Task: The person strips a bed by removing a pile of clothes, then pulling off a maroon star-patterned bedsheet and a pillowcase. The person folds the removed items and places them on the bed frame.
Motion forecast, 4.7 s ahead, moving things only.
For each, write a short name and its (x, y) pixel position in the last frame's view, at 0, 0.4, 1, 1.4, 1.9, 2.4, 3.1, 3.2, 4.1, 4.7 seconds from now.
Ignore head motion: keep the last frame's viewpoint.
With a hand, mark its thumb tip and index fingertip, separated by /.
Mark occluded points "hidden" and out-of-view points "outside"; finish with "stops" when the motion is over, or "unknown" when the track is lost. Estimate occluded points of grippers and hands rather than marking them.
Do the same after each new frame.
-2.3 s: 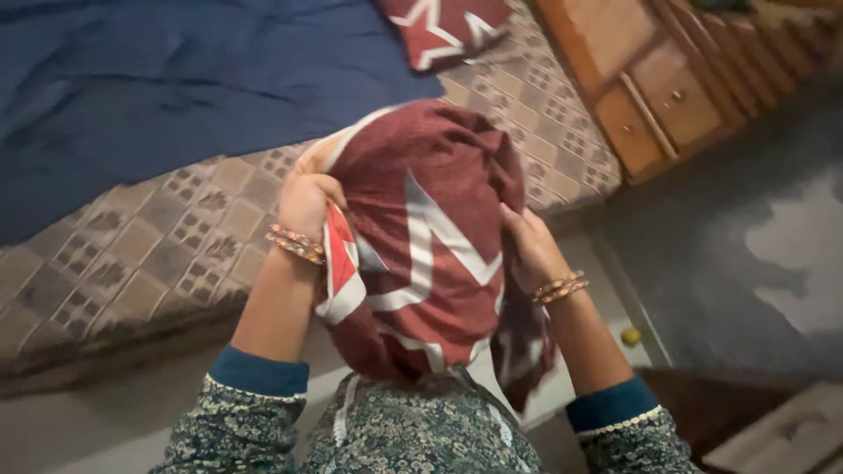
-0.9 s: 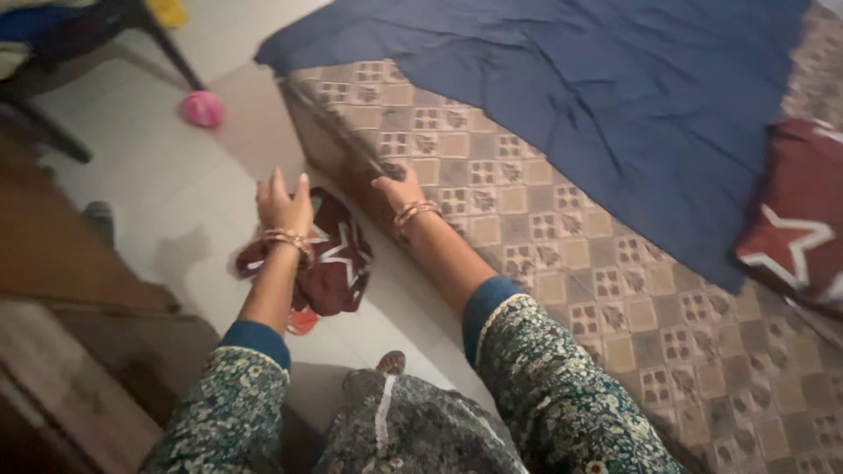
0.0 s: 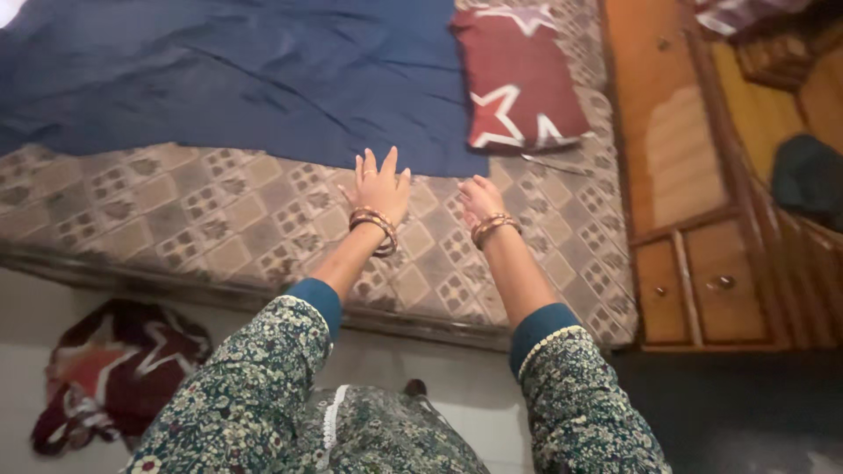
maroon star-patterned pillowcase: (518, 79) (518, 79) (518, 79) (518, 79) (516, 82) (554, 17) (453, 114) (453, 115) (452, 119) (472, 51)
red polka-dot pillow: hidden hidden hidden hidden hidden hidden (456, 174) (455, 181) (453, 184) (482, 72)
left hand: (408, 175)/(391, 150) (480, 178)/(478, 158) (486, 113)/(482, 101) (455, 99)/(452, 92) (436, 107)/(429, 109) (411, 91)/(413, 93) (419, 204)/(419, 183) (417, 219)/(419, 195) (408, 216)/(408, 213) (444, 90)/(449, 75)
right hand: (463, 186)/(473, 177) (518, 194)/(525, 187) (514, 160)/(521, 161) (521, 150)/(523, 168) (533, 123)/(531, 150) (560, 25)/(571, 9) (464, 214)/(457, 202) (467, 225)/(458, 204) (478, 215)/(470, 201) (530, 106)/(536, 106)

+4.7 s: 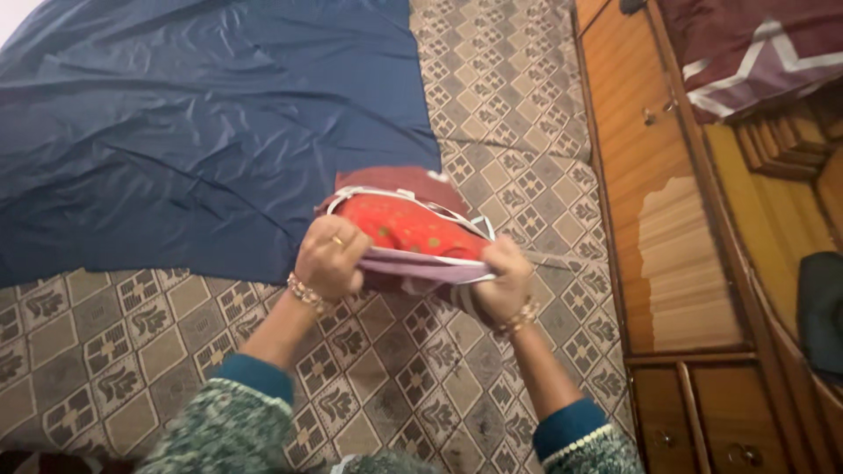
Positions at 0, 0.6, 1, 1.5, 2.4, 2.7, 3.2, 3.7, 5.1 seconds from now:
maroon star-patterned pillowcase: (402, 195) (418, 245) (395, 211) (394, 224) (409, 209) (393, 232) (406, 256) (403, 261) (415, 262)
red polka-dot pillow: (411, 230) (407, 172) (390, 262) (408, 263) (385, 245) (420, 326) (467, 374) (454, 380) (498, 342)
left hand: (360, 262)/(363, 245) (377, 177)/(373, 180) (382, 322)/(408, 298) (377, 280)/(397, 243) (320, 199)/(333, 180) (369, 319)/(379, 299) (460, 343)/(456, 334) (388, 232)/(389, 230) (350, 189)/(347, 192)
right hand: (478, 265)/(485, 267) (464, 253)/(487, 261) (457, 271)/(462, 268) (439, 278)/(451, 280) (453, 329)/(435, 313) (468, 324)/(459, 329) (536, 327)/(529, 328) (487, 309)/(498, 299) (499, 297)/(520, 268)

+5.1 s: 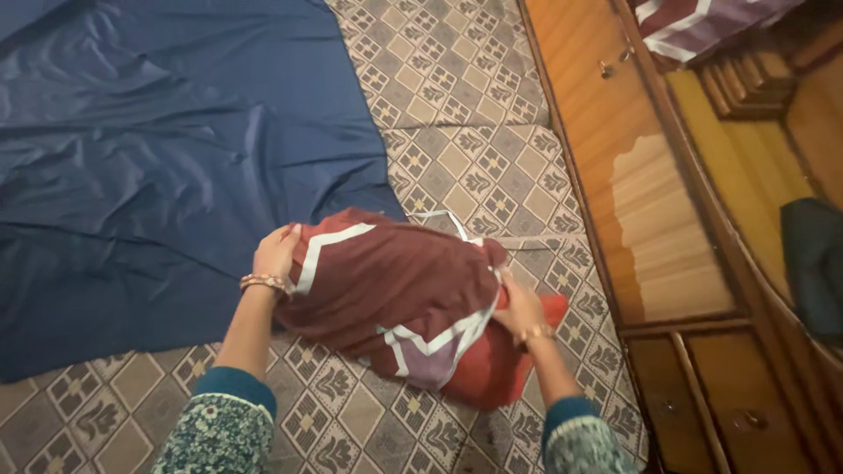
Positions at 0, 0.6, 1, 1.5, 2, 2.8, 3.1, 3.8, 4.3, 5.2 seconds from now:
maroon star-patterned pillowcase: (389, 292) (360, 286) (355, 262) (384, 336) (399, 357) (387, 366) (401, 342) (357, 303) (365, 301) (200, 291)
red polka-dot pillow: (494, 358) (537, 347) (563, 299) (536, 347) (533, 384) (521, 377) (542, 378) (520, 338) (525, 328) (466, 333)
left hand: (296, 226)/(293, 226) (161, 223)/(174, 224) (121, 198)/(146, 190) (277, 312)/(272, 326) (318, 284)/(311, 287) (313, 283)/(310, 292) (285, 244)/(288, 255) (223, 277)/(211, 277) (321, 305)/(299, 341) outside/(9, 276)
right hand: (486, 309)/(503, 271) (547, 292)/(559, 267) (624, 258)/(628, 236) (549, 387)/(525, 376) (541, 322)/(539, 306) (497, 312)/(494, 306) (503, 315)/(506, 300) (527, 302)/(530, 271) (472, 378)/(484, 309) (480, 370)/(488, 304)

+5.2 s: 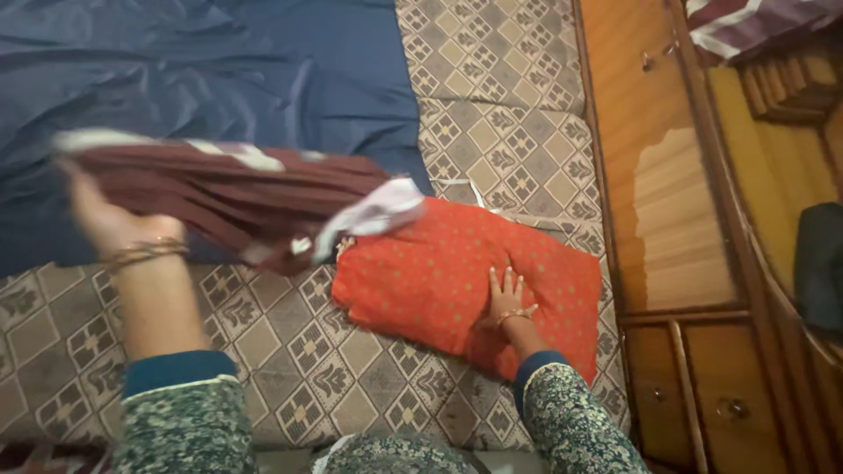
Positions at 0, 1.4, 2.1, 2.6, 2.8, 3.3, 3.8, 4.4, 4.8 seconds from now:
maroon star-patterned pillowcase: (237, 195) outside outside hidden hidden hidden hidden hidden hidden
red polka-dot pillow: (468, 287) (456, 322) (456, 322) (456, 322) (456, 322) (462, 290) (471, 286) (466, 294) (506, 280)
left hand: (61, 166)/(90, 139) outside outside (254, 315)/(194, 274) (354, 289)/(309, 250) (376, 274)/(323, 254) (381, 261)/(341, 258) (363, 253)/(355, 266) (411, 197)/(416, 223)
right hand: (476, 328)/(493, 269) outside (72, 467)/(49, 424) (368, 338)/(375, 302) (443, 308)/(454, 278) (531, 304)/(562, 257) (530, 301)/(560, 251) (544, 297)/(594, 288) (617, 273)/(630, 269)

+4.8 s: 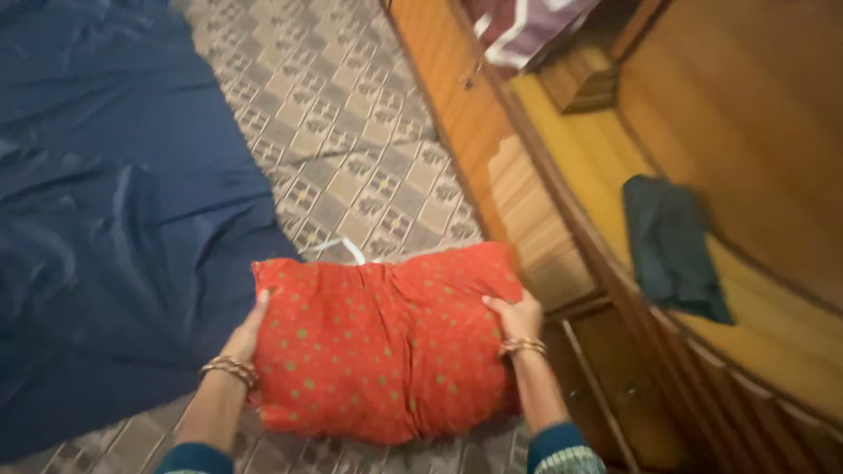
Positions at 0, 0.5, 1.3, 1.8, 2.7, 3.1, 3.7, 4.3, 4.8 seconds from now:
red polka-dot pillow: (389, 345) (747, 179) (655, 193) stops
maroon star-patterned pillowcase: (533, 29) (533, 29) (533, 29) outside (483, 5) (398, 169) (391, 233) (394, 300) (392, 297)
red and grey patchwork pillow: hidden hidden hidden hidden hidden (382, 91) (350, 144) (353, 193) (348, 187)
left hand: (262, 295)/(285, 314) (635, 33)/(584, 25) (476, 85)/(458, 65) (454, 42)/(449, 25) (423, 62)/(426, 78) (355, 204)/(382, 206) (356, 320)/(355, 328) (358, 359)/(358, 352) (304, 303)/(304, 293)
right hand: (490, 297)/(504, 286) outside (530, 72)/(590, 35) outside (487, 15)/(500, 3) (426, 242)/(422, 230) (416, 322)/(409, 318) (421, 316)/(415, 292) (360, 261)/(354, 219)

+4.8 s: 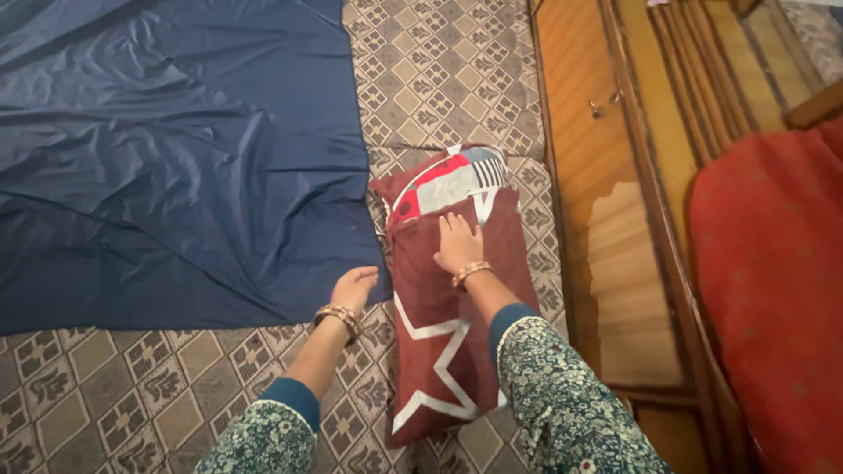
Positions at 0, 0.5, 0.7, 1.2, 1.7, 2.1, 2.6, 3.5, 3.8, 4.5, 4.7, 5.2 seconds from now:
maroon star-patterned pillowcase: (454, 303) (466, 293) (454, 306) (413, 361) (417, 278) (415, 282) (412, 283) (417, 286) (429, 268) (465, 277) (456, 273) (438, 426)
red and grey patchwork pillow: (448, 184) (443, 187) (424, 206) (328, 273) (302, 304) (330, 331) (329, 329) (320, 366) (394, 365) (473, 437) (487, 440) outside
left hand: (372, 279)/(374, 270) (377, 279)/(368, 270) (384, 258)/(352, 234) (289, 291)/(278, 292) (317, 351)/(325, 343) (362, 354)/(375, 346) (359, 353)/(354, 334) (310, 397)/(290, 402) (319, 345)/(316, 316) (432, 318)/(446, 320) (393, 303)/(403, 295) (466, 336)/(466, 313)
right hand: (435, 258)/(442, 216) (423, 259)/(419, 249) (436, 281)/(422, 269) (412, 298)/(393, 292) (400, 271)/(390, 275) (394, 412)/(380, 380) (382, 392)/(378, 378) (371, 370)/(380, 342) (481, 372)/(490, 341) (454, 425)/(491, 383) (497, 416)/(528, 385) (547, 461)/(572, 428)

